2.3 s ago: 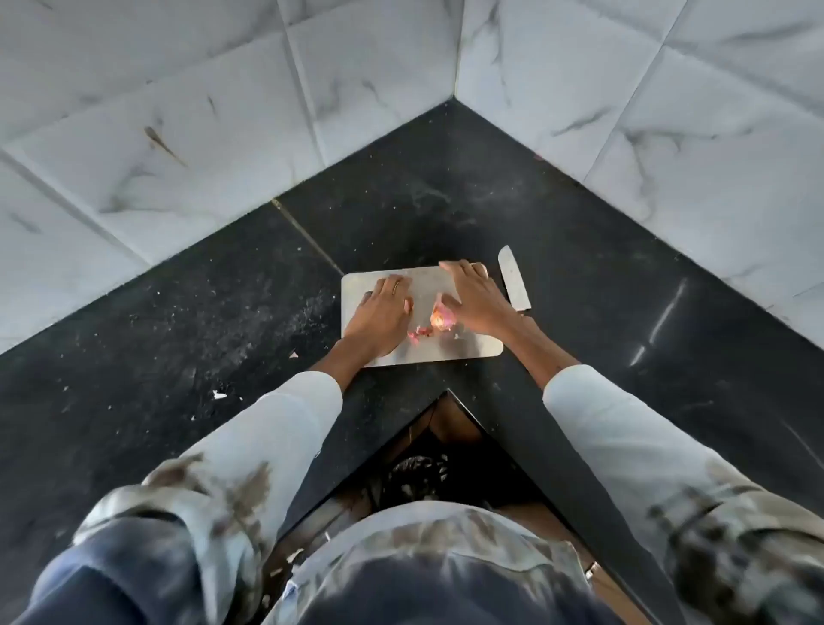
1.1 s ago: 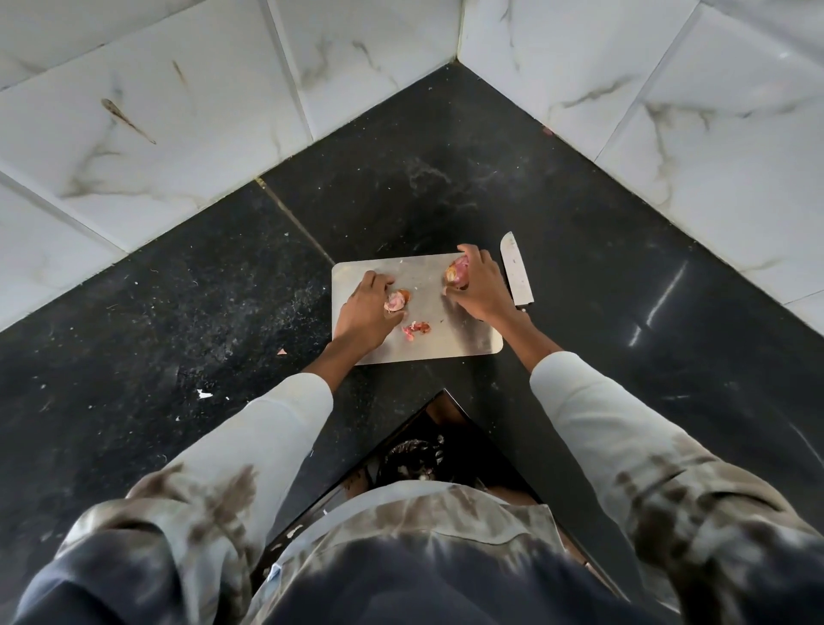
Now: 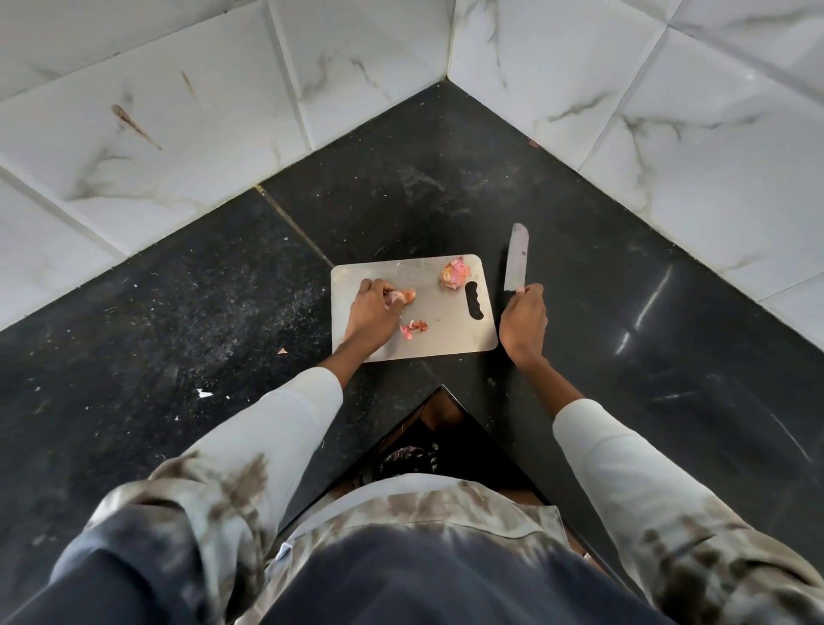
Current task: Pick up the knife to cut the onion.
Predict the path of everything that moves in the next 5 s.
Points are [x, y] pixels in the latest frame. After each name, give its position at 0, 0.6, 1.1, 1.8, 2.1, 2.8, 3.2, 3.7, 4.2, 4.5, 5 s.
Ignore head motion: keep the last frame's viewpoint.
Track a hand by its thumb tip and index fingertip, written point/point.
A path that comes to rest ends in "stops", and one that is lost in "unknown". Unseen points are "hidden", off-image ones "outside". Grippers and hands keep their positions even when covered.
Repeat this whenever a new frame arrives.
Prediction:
kitchen knife with black handle: [515, 271] [426, 284] [411, 286] [396, 287] [392, 289] [387, 287] [386, 287] [384, 288] [381, 285] stops
small onion: [394, 298] [387, 300] [384, 301] [379, 298] stops
left hand: [402, 294]/[390, 286] [391, 296]/[383, 289] [395, 315]/[389, 289] [387, 302]/[378, 282] [382, 303]/[379, 288] [382, 303]/[377, 292] stops
right hand: [521, 294]/[519, 297] [436, 312]/[451, 286] [421, 317]/[433, 305] [409, 317]/[413, 313] [409, 321]/[412, 308] [404, 321]/[411, 298] [403, 326]/[408, 303] [400, 326]/[403, 309] [400, 322]/[400, 298] [394, 317]/[397, 298] [397, 312]/[397, 295]

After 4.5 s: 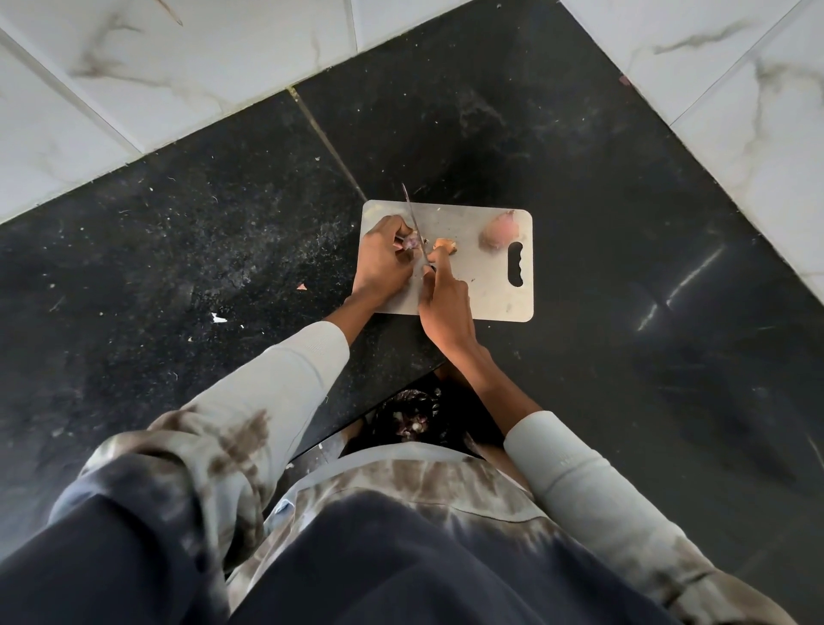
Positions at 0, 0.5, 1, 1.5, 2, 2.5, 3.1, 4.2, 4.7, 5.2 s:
kitchen knife with black handle: [417, 231] [418, 232] [424, 247] [423, 251] [440, 230] [464, 220] [466, 223] [436, 215] [439, 208] [446, 209]
small onion: [409, 242] [410, 243] [410, 245] [410, 245] [411, 243] [426, 251] [424, 256] [412, 255] [418, 260] [418, 258]
left hand: [410, 250]/[409, 242] [408, 251]/[408, 245] [405, 253]/[407, 243] [403, 255]/[408, 242] [414, 252]/[408, 239] [425, 265]/[425, 244] [423, 269]/[424, 249] [417, 255]/[401, 249] [418, 272]/[404, 267] [420, 271]/[429, 250]
right hand: [427, 272]/[433, 251] [431, 267]/[434, 247] [441, 288]/[439, 279] [438, 291]/[437, 285] [448, 271]/[449, 267] [433, 244]/[459, 242] [436, 249]/[462, 243] [415, 267]/[437, 250] [423, 255]/[444, 237] [438, 258]/[452, 238]

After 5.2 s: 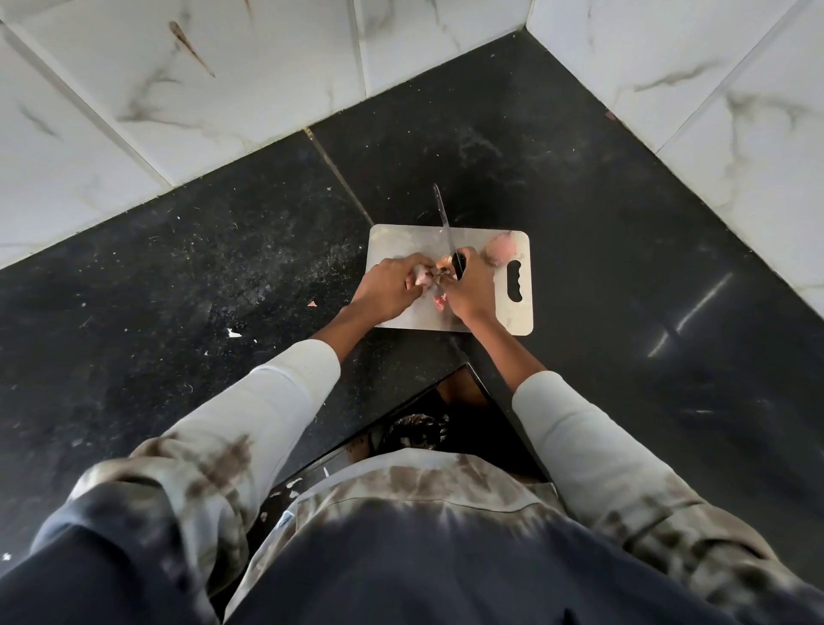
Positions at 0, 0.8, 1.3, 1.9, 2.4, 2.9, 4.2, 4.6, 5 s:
kitchen knife with black handle: [447, 229] [422, 254] [417, 258] [422, 260] [423, 260] [424, 260] [430, 275] [429, 272] [440, 261]
left hand: [423, 287]/[431, 267] [426, 285]/[418, 269] [424, 287]/[415, 268] [426, 287]/[416, 271] [423, 285]/[417, 271] [417, 285]/[415, 273] [408, 284]/[418, 272] [413, 286]/[417, 270] [415, 286]/[414, 267]
right hand: [440, 275]/[453, 256] [442, 296]/[446, 273] [435, 300]/[436, 274] [439, 301]/[439, 277] [442, 304]/[442, 279] [443, 303]/[443, 273] [448, 319]/[445, 311] [445, 312]/[442, 304] [455, 303]/[454, 291]

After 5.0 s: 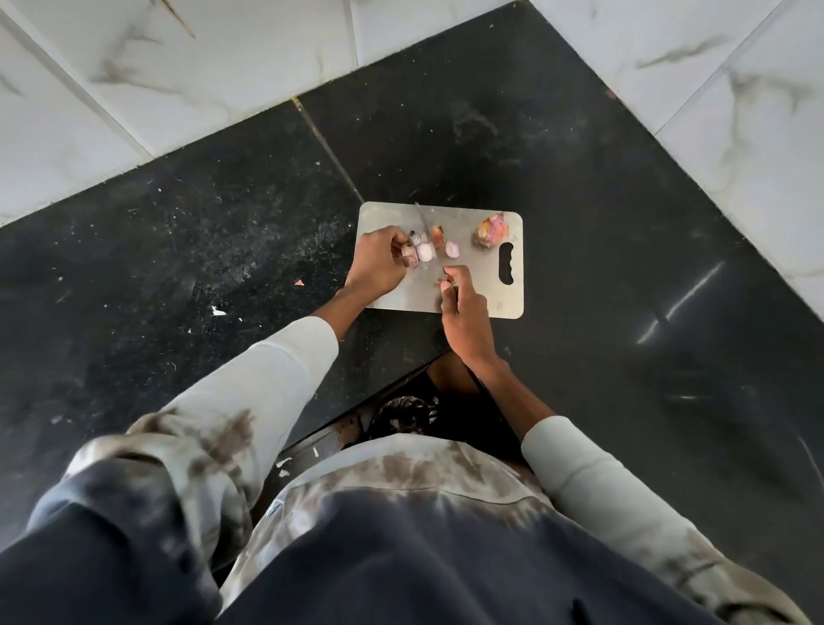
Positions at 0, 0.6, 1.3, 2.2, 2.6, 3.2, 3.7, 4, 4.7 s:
kitchen knife with black handle: [431, 242] [429, 232] [425, 213] [425, 213] [454, 210] [461, 206] [438, 206] [464, 209] [424, 172]
small onion: [409, 254] [395, 254] [402, 256] [385, 240] [392, 237] stops
bunch of onion peels and trimmings: hidden hidden hidden [419, 295] [432, 287] [432, 287] [431, 266] [436, 264] [414, 215]
left hand: [405, 267]/[404, 247] [400, 260]/[395, 246] [397, 251]/[405, 250] [390, 235]/[384, 235] [397, 249]/[397, 227] [451, 307]/[453, 233] [426, 289]/[426, 237] [437, 282]/[436, 242] [411, 218]/[414, 214]
right hand: [445, 285]/[445, 273] [422, 270]/[446, 252] [406, 262]/[433, 239] [414, 270]/[435, 237] [448, 263]/[468, 235] [467, 248]/[472, 230] [446, 246]/[450, 233] [463, 255]/[471, 231] [424, 212]/[426, 201]

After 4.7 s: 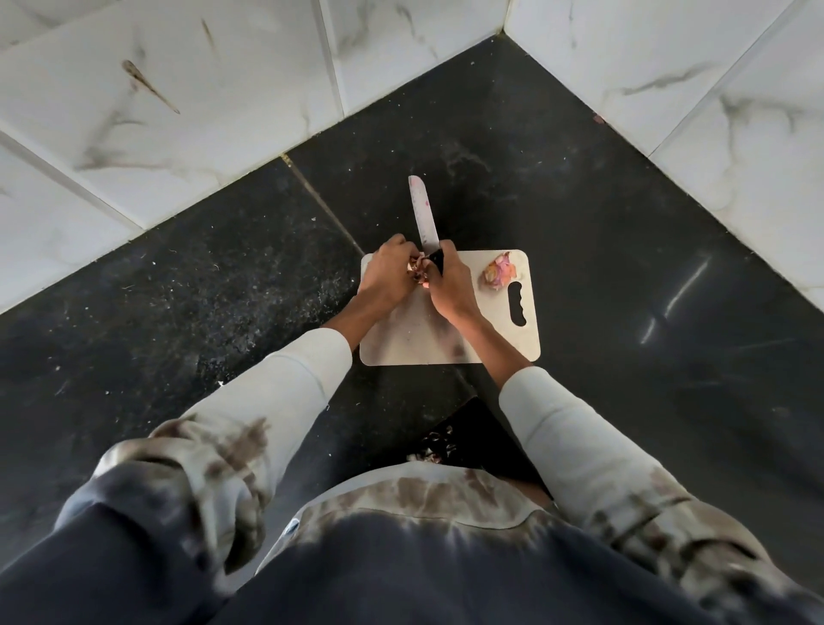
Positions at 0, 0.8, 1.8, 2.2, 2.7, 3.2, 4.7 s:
kitchen knife with black handle: [425, 222] [447, 223] [500, 245] [542, 253] [544, 266] [498, 273] [486, 275]
small onion: [401, 301] [401, 301] [393, 324] [385, 322] stops
large pink onion: [500, 271] [500, 271] [500, 271] [500, 271] [500, 279] [454, 312] [465, 305]
bunch of onion peels and trimmings: [418, 267] hidden [379, 273] stops
left hand: [415, 268]/[417, 263] [391, 283]/[400, 262] [404, 330]/[396, 314] [492, 306]/[506, 261] [505, 294]/[498, 260] [458, 330]/[453, 291] [474, 311]/[463, 288]
right hand: [429, 262]/[429, 250] [454, 264]/[460, 252] [497, 291]/[509, 268] [538, 302]/[546, 285] [544, 315]/[552, 296] [499, 320]/[503, 302] [503, 311]/[495, 308]

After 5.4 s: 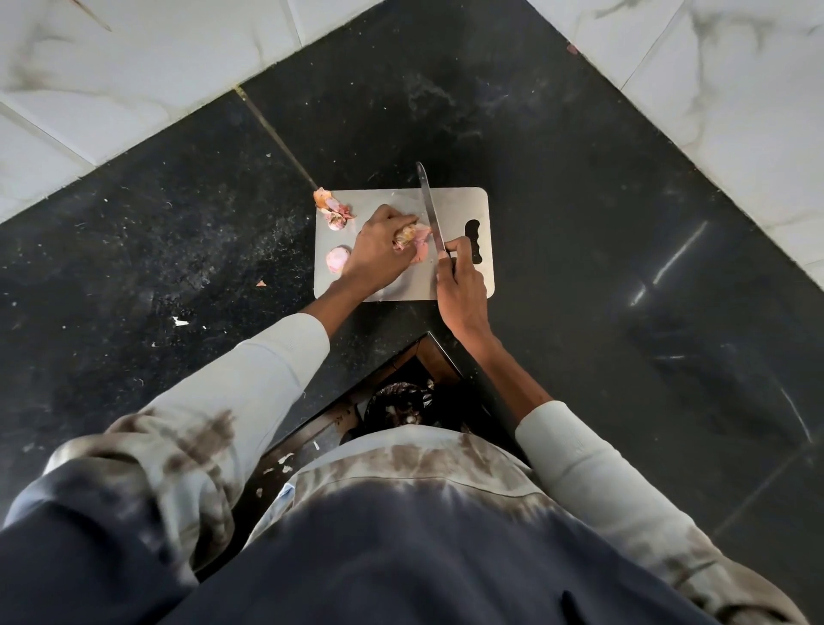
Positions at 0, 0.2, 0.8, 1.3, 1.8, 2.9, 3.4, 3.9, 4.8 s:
kitchen knife with black handle: [431, 214] [429, 213] [424, 221] [424, 219] [426, 243] [429, 204] [418, 212] [419, 221] [412, 235]
large pink onion: [413, 241] [414, 242] [416, 242] [416, 241] [417, 241] [404, 230] [405, 247] [400, 255] [400, 244]
left hand: [418, 244]/[415, 218] [416, 242]/[416, 222] [421, 247]/[412, 227] [426, 244]/[411, 228] [418, 246]/[409, 226] [403, 224]/[395, 240] [385, 273]/[389, 223] [405, 270]/[402, 246] [396, 252]/[393, 235]
right hand: [447, 256]/[445, 254] [443, 260]/[441, 253] [438, 268]/[438, 255] [438, 267]/[435, 260] [436, 287]/[437, 286] [395, 245]/[435, 225] [397, 256]/[428, 231] [406, 258]/[430, 241] [430, 278]/[431, 275]

